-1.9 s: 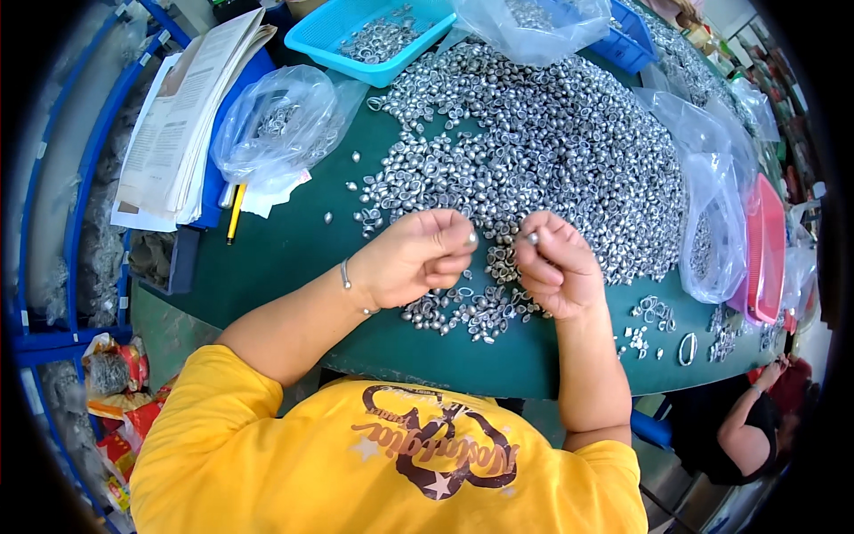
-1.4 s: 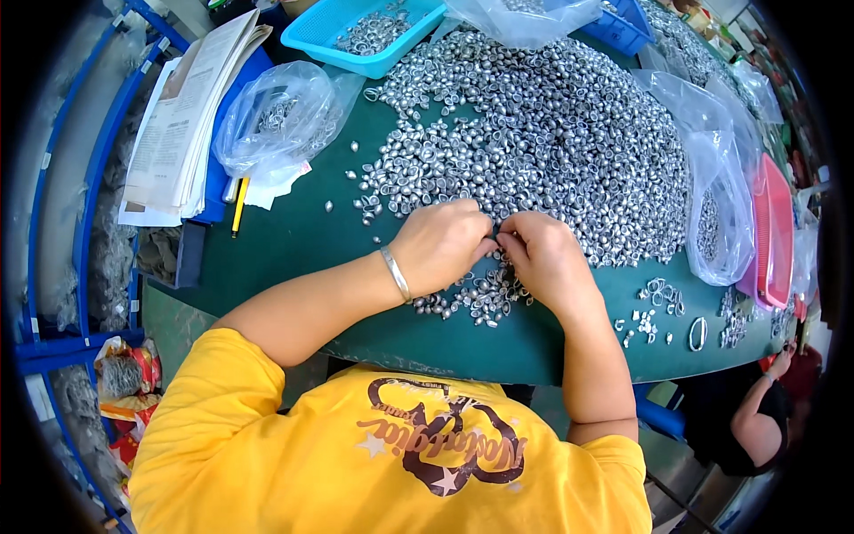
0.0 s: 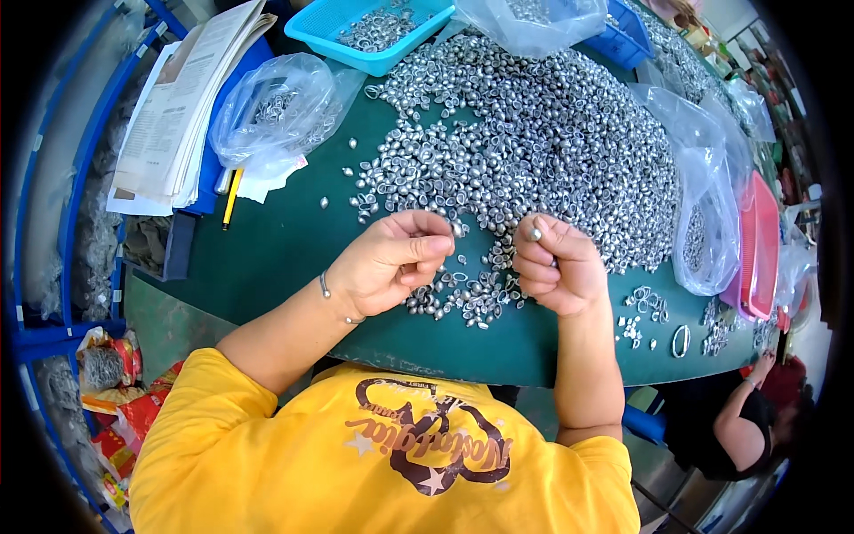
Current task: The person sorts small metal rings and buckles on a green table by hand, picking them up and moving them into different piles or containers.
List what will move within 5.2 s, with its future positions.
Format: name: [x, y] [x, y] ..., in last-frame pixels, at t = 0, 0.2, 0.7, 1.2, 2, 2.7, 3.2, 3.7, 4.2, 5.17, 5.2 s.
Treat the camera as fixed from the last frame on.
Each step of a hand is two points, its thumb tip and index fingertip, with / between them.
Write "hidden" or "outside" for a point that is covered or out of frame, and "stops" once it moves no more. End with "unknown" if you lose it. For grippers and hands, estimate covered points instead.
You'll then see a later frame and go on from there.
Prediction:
handful of silver metal pieces: hidden hidden [367, 214] hidden hidden [363, 223] [328, 224] hidden hidden hidden hidden
handful of silver metal pieces: [535, 234] [539, 235] hidden hidden hidden hidden hidden hidden [467, 255] hidden hidden
left hand: [439, 238]/[442, 229] [434, 220]/[440, 225] [408, 215]/[408, 207] [422, 258]/[423, 251] [394, 246]/[393, 236] [398, 224]/[400, 218] [332, 190]/[338, 191] [388, 255]/[386, 249] [390, 267]/[380, 260] [399, 260]/[404, 246] [401, 261]/[404, 249]
right hand: [542, 216]/[539, 234] [548, 221]/[544, 238] [491, 240]/[501, 238] [486, 234]/[490, 227] [433, 234]/[435, 225] [443, 238]/[456, 231] [438, 242]/[440, 230] [469, 255]/[466, 262] [471, 255]/[465, 259] [424, 265]/[424, 253] [425, 262]/[425, 251]

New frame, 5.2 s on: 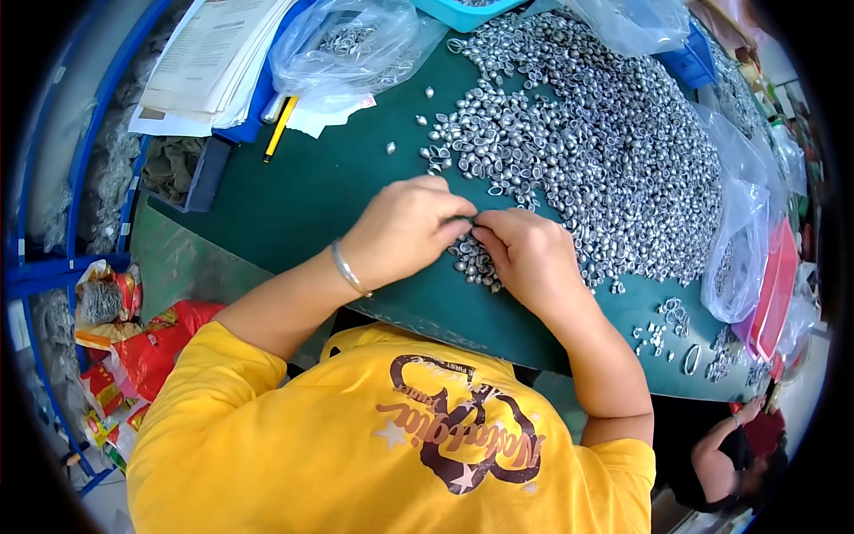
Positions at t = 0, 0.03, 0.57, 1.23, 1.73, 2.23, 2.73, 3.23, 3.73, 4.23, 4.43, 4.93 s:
handful of silver metal pieces: hidden hidden hidden [394, 209] hidden hidden hidden hidden [437, 196] [440, 208] [441, 212] [457, 230]
handful of silver metal pieces: hidden hidden hidden hidden hidden hidden hidden hidden [577, 268] [567, 267] [573, 262] [559, 239]
left hand: [463, 225]/[470, 211] [464, 226]/[469, 214] [454, 229]/[461, 220] [434, 185]/[435, 188] [464, 227]/[460, 206] [480, 229]/[484, 216] [465, 197]/[464, 196] [474, 242]/[476, 233] [466, 197]/[472, 195] [457, 244]/[457, 232] [471, 228]/[467, 223] [464, 180]/[490, 197]
right hand: [486, 234]/[486, 223] [488, 232]/[488, 220] [497, 240]/[496, 231] [502, 232]/[502, 228] [495, 236]/[512, 241] [503, 237]/[506, 223] [541, 243]/[538, 242] [518, 255]/[513, 243] [566, 238]/[554, 238] [554, 236]/[544, 233] [570, 230]/[556, 224] [567, 196]/[552, 215]

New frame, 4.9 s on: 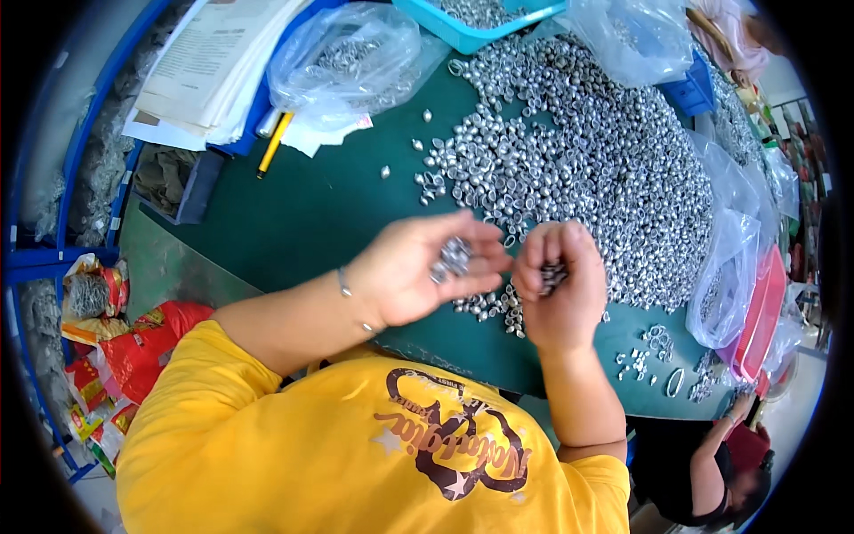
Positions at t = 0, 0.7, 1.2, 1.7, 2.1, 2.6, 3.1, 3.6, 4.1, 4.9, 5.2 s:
handful of silver metal pieces: [451, 259] [523, 76] hidden hidden hidden hidden hidden hidden hidden hidden hidden
handful of silver metal pieces: [552, 275] [523, 76] hidden hidden hidden hidden hidden hidden hidden hidden hidden
left hand: [461, 209]/[486, 228] [529, 41]/[545, 49] outside/[667, 5] [482, 327]/[529, 277] [535, 300]/[548, 321] [528, 357]/[540, 374] [524, 349]/[539, 365] [525, 353]/[542, 365] [526, 352]/[542, 364] [561, 293]/[572, 293] [560, 287]/[572, 285]
right hand: [564, 233]/[547, 250] [510, 270]/[509, 251] [577, 362]/[583, 354] [553, 315]/[560, 304] [564, 341]/[565, 336] [565, 304]/[572, 297] [615, 335]/[613, 331] [573, 334]/[591, 327] [567, 320]/[570, 309] [587, 309]/[589, 301] [635, 346]/[634, 334]

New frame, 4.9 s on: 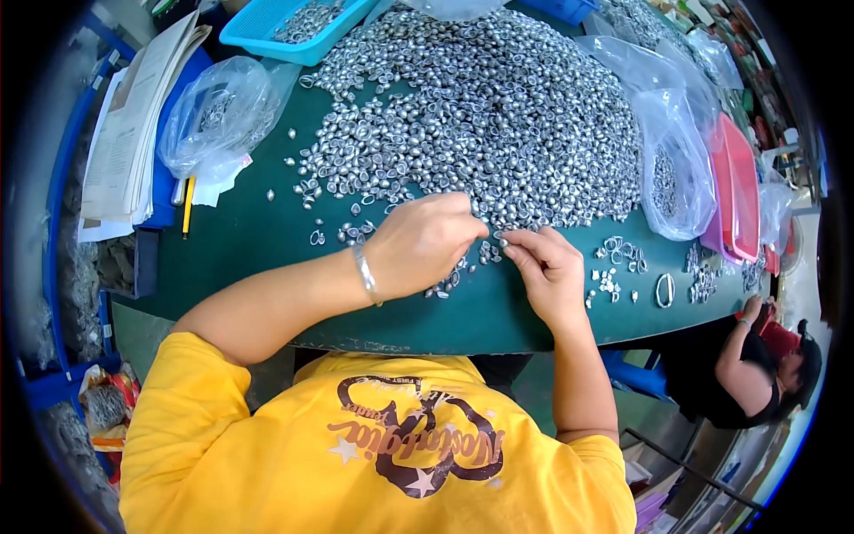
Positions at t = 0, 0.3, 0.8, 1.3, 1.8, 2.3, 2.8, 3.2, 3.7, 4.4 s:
left hand: [469, 241]/[479, 236] [472, 236]/[486, 229] [490, 258]/[494, 249] [493, 240]/[496, 233] [468, 218]/[471, 217] [491, 209]/[492, 201] [482, 189]/[491, 191] [467, 189]/[480, 194] [502, 217]/[503, 207] [493, 200]/[498, 201]
right hand: [511, 248]/[508, 238] [583, 266]/[575, 253] [521, 240]/[525, 238] [573, 240]/[568, 242] [560, 247]/[556, 242] [543, 210]/[539, 207] [525, 222]/[529, 217] [540, 213]/[539, 217] [527, 221]/[528, 219] [532, 215]/[532, 213]

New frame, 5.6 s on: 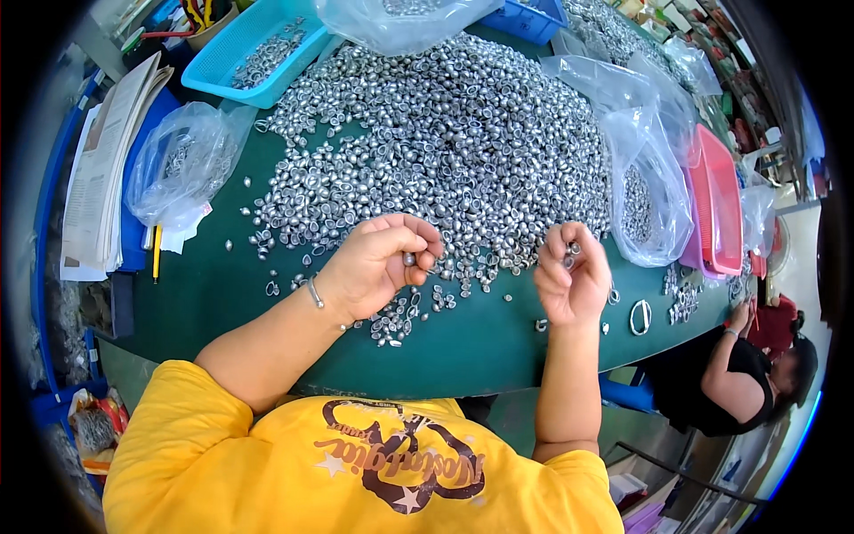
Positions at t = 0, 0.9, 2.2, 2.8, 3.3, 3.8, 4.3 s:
handful of silver metal pieces: [410, 259] hidden hidden [414, 231] [412, 228] [410, 225] hidden
handful of silver metal pieces: [571, 254] [540, 229] hidden hidden hidden [512, 225] hidden
left hand: [416, 236]/[433, 237] [425, 235]/[432, 235] [457, 215]/[453, 216] [425, 197]/[443, 195] [419, 195]/[430, 183] [420, 194]/[429, 186] [430, 197]/[435, 189]
right hand: [582, 231]/[565, 231] [547, 199]/[542, 211] [497, 206]/[490, 214] [491, 199]/[493, 201] [483, 203]/[489, 207] [481, 222]/[480, 217] [485, 203]/[482, 207]

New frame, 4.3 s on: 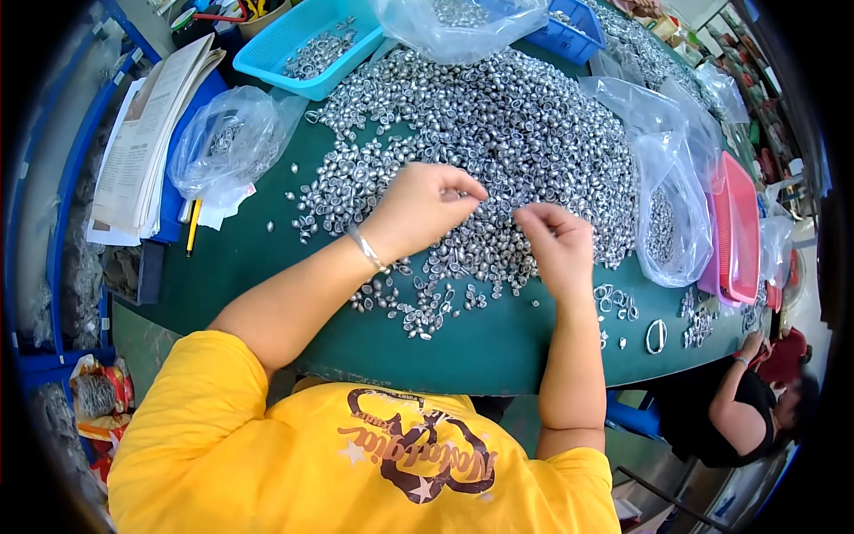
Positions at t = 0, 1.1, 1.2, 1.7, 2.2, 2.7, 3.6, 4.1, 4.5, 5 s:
handful of silver metal pieces: hidden hidden hidden [427, 341] [425, 340] [426, 339] [415, 335] [394, 281] [378, 237] [384, 255]
left hand: [472, 202]/[477, 195] [447, 311]/[460, 313] [448, 321]/[460, 325] [446, 321]/[457, 324] [446, 319]/[457, 321] [447, 317]/[458, 320] [438, 309]/[436, 330] [426, 217]/[425, 209] [402, 217]/[407, 209] [396, 230]/[408, 224]
right hand: [523, 213]/[519, 216] [482, 223]/[485, 215] [480, 228]/[483, 217] [477, 244]/[477, 231] [509, 219]/[495, 217] [473, 232]/[471, 224] [477, 214]/[475, 230] [453, 219]/[454, 216] [447, 217]/[448, 212] [457, 218]/[454, 230]

